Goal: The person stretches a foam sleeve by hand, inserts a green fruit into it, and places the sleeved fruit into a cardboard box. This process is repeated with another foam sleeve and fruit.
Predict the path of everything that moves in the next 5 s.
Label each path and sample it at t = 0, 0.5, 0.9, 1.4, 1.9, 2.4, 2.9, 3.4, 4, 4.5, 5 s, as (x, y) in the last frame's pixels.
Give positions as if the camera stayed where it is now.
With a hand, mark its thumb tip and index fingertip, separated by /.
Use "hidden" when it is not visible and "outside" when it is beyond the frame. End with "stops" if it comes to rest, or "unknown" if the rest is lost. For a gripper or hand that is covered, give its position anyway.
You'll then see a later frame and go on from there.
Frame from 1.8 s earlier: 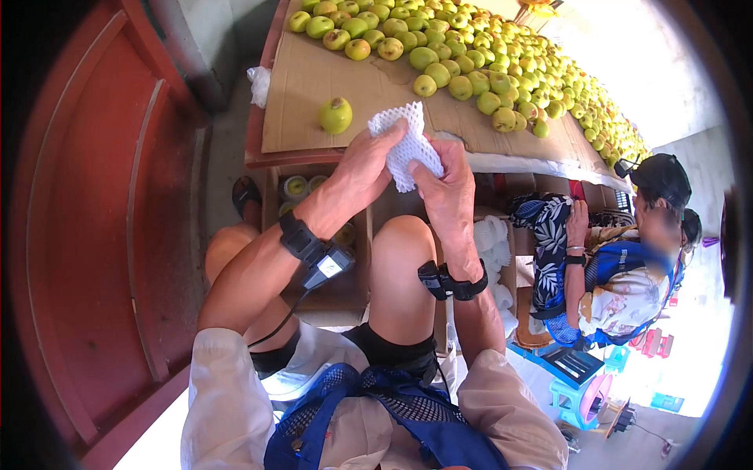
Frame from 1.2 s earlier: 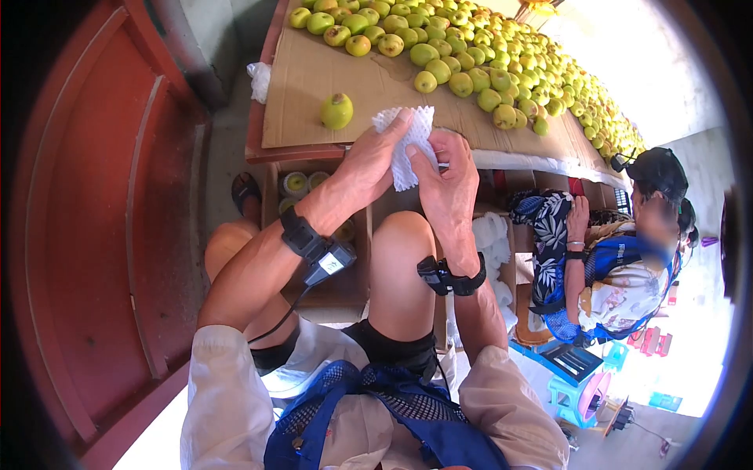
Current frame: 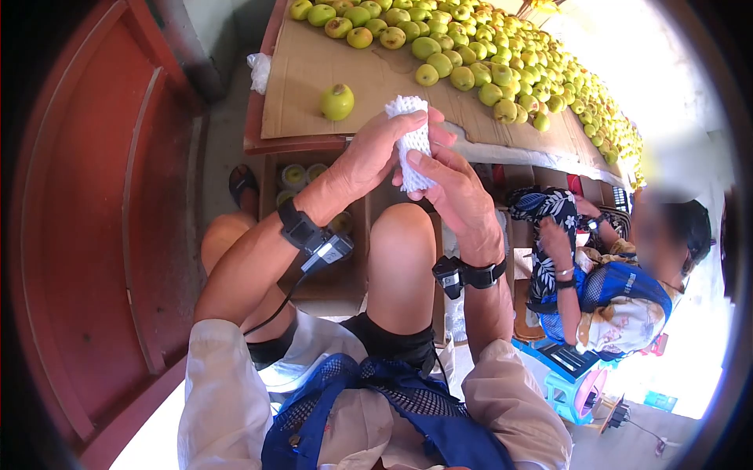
white foam net sleeve: (412, 141) (407, 131) (419, 132) (399, 144) (384, 157) (384, 153) (384, 149) (389, 158) (389, 185) (403, 157) (415, 161)
white foam net sleeve: hidden hidden hidden hidden hidden hidden (477, 291) (482, 238) (446, 176) (440, 164) (443, 150)
left hand: (420, 115)/(436, 122) (415, 90)/(423, 118) (434, 80)/(432, 107) (420, 54)/(419, 84) (414, 74)/(408, 100) (415, 70)/(409, 95) (415, 67)/(410, 93) (433, 146)/(423, 152) (444, 173)/(433, 178) (438, 166)/(430, 159) (437, 171)/(439, 166)
right hand: (416, 152)/(400, 150) (401, 163)/(394, 157) (405, 160)/(404, 157) (505, 218)/(499, 218) (474, 303)/(474, 301) (467, 324)/(467, 309) (486, 298)/(483, 296) (491, 250)/(479, 231) (459, 188)/(448, 176) (458, 189)/(463, 177) (447, 170)/(448, 165)

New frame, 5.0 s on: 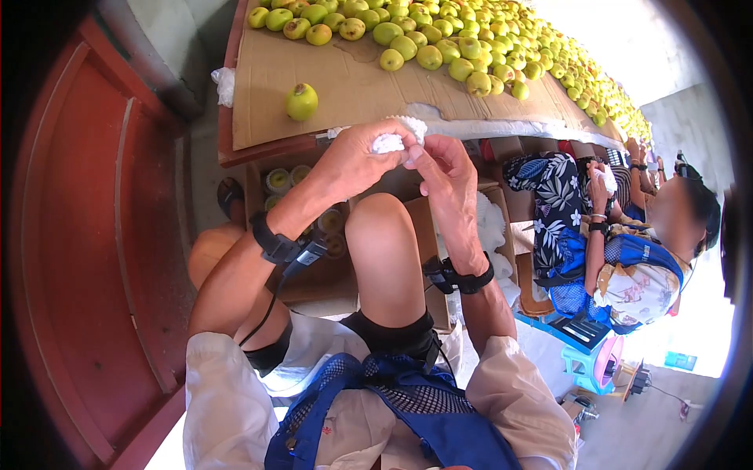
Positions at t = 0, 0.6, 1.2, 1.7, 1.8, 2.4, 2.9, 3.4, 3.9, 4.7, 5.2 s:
white foam net sleeve: (384, 145) (375, 132) (364, 152) (378, 139) (371, 133) (375, 147) (378, 162) (359, 128) (365, 132) (350, 154) (349, 151)
white foam net sleeve: (412, 129) (412, 134) (421, 140) (422, 135) (425, 141) (420, 152) (420, 168) (406, 140) (405, 135) (388, 120) (404, 115)
left hand: (408, 152)/(410, 147) (399, 138)/(396, 135) (402, 127)/(401, 129) (407, 148)/(402, 132) (404, 142)/(400, 129) (389, 155)/(388, 142) (381, 169)/(400, 152) (399, 136)/(390, 128) (394, 134)/(390, 127) (383, 120)/(384, 134) (367, 101)/(382, 112)
right hand: (419, 150)/(422, 143) (443, 138)/(433, 133) (456, 125)/(444, 123) (454, 121)/(437, 115) (457, 122)/(439, 116) (443, 143)/(444, 119) (426, 165)/(414, 137) (417, 131)/(405, 115) (409, 120)/(420, 117) (383, 146)/(401, 104) (408, 135)/(416, 108)

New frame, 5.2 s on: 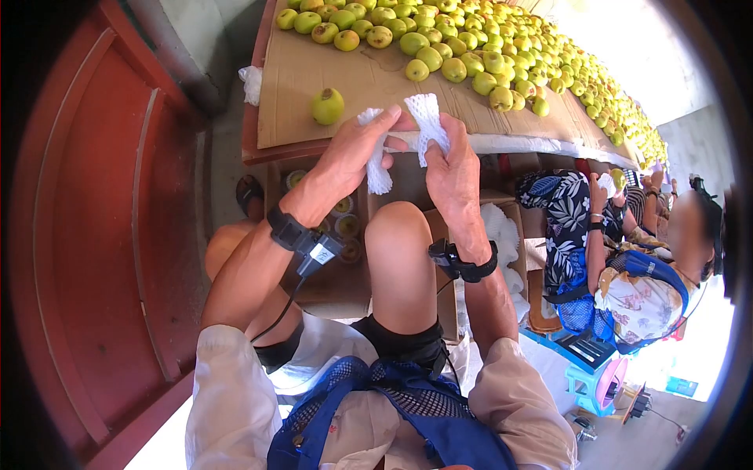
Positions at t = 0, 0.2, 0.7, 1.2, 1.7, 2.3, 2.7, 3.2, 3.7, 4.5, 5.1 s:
white foam net sleeve: (375, 155) (377, 153) (381, 151) (374, 137) (380, 134) (369, 154) (370, 155) (372, 155) (397, 161) (387, 148) (390, 150)
white foam net sleeve: (428, 125) (418, 129) (401, 145) (388, 147) (392, 147) hidden hidden hidden hidden hidden hidden
white foam net sleeve: hidden hidden hidden hidden hidden hidden hidden (469, 237) (459, 180) (434, 138) (435, 145)
left hand: (395, 108)/(408, 120) (391, 104)/(401, 119) (396, 111)/(401, 119) (382, 112)/(386, 114) (396, 114)/(393, 111) (392, 103)/(379, 110) (395, 106)/(381, 112) (404, 114)/(389, 116) (432, 159)/(427, 157) (404, 128)/(407, 119) (411, 129)/(416, 122)
right hand: (432, 143)/(440, 119) (423, 147)/(431, 123) (402, 157)/(405, 132) (381, 171)/(399, 129) (390, 165)/(400, 137) (490, 225)/(487, 222) (461, 237)/(463, 240) (477, 237)/(473, 237) (471, 191)/(468, 187) (466, 155)/(459, 152) (464, 146)/(453, 143)

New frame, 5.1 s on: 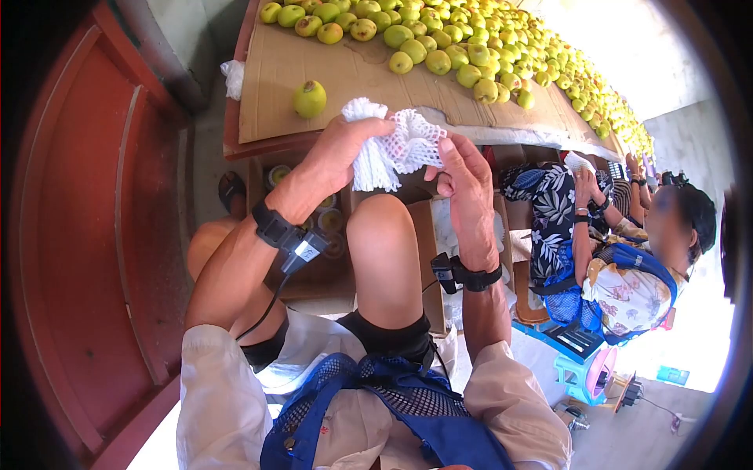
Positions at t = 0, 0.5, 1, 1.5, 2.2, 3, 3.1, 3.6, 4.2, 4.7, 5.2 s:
white foam net sleeve: (369, 147) (365, 153) (366, 138) (364, 137) (371, 141) (359, 140) (359, 139) (363, 144) (356, 132) (359, 138) (366, 143)
white foam net sleeve: (415, 141) (417, 151) (421, 153) (403, 142) (413, 143) (428, 126) (432, 121) (401, 111) (397, 135) (398, 142) (414, 159)
left hand: (391, 125)/(396, 118) (387, 132)/(392, 128) (392, 131)/(389, 130) (393, 126)/(390, 120) (395, 127)/(394, 127) (385, 117)/(386, 118) (386, 116)/(387, 121) (386, 114)/(387, 109) (389, 119)/(389, 109) (393, 129)/(393, 120) (401, 140)/(393, 132)
right hand: (445, 141)/(434, 138) (446, 148)/(443, 141) (446, 149)/(446, 139) (434, 152)/(432, 141) (424, 147)/(420, 146) (474, 137)/(471, 138) (478, 133)/(475, 134) (410, 148)/(418, 139) (420, 140)/(435, 114) (429, 147)/(425, 126) (443, 139)/(431, 134)

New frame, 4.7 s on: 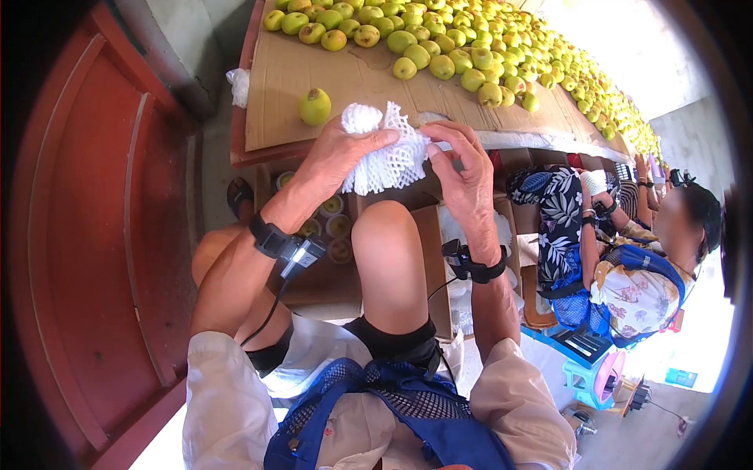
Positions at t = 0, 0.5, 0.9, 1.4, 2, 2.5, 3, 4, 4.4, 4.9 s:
white foam net sleeve: (362, 143) (369, 148) (367, 143) (357, 133) (350, 125) (362, 126) (362, 125) (352, 139) (351, 144) (359, 146)
white foam net sleeve: (401, 147) (418, 163) (414, 145) (405, 125) (402, 124) (422, 131) (409, 134) (394, 135) (391, 131) (412, 121)
left hand: (396, 134)/(396, 126) (404, 145)/(396, 137) (401, 137)/(398, 123) (389, 120)/(384, 106) (385, 120)/(374, 105) (395, 130)/(382, 114) (396, 128)/(378, 115) (376, 119)/(369, 120) (374, 114)/(371, 115) (372, 113)/(382, 109)
right hand: (432, 152)/(428, 130) (446, 143)/(434, 138) (455, 129)/(448, 123) (432, 155)/(414, 156) (440, 164)/(443, 150) (435, 130)/(434, 116) (413, 136)/(426, 125) (401, 145)/(409, 123) (390, 150)/(402, 123) (415, 139)/(420, 121)

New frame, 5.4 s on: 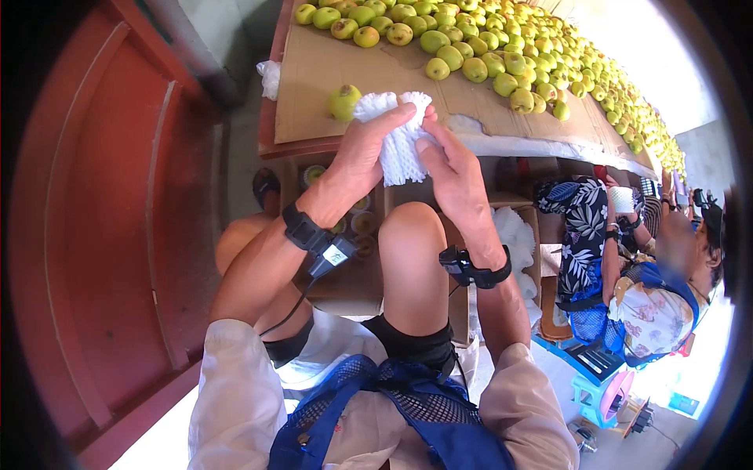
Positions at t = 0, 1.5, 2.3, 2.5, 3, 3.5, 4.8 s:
white foam net sleeve: (388, 139) (429, 126) (449, 244) (435, 251) (431, 269) (433, 265) (408, 373)
left hand: (412, 109)/(423, 106) (442, 150)/(413, 96) (434, 209)/(481, 189) (431, 229)/(471, 214) (421, 253)/(420, 249) (415, 273)/(413, 254) (431, 407)/(444, 405)
right hand: (419, 146)/(422, 127) (437, 171)/(424, 168) (432, 234)/(437, 240) (425, 268)/(428, 270) (418, 296)/(423, 298) (439, 272)/(442, 259) (395, 338)/(355, 339)

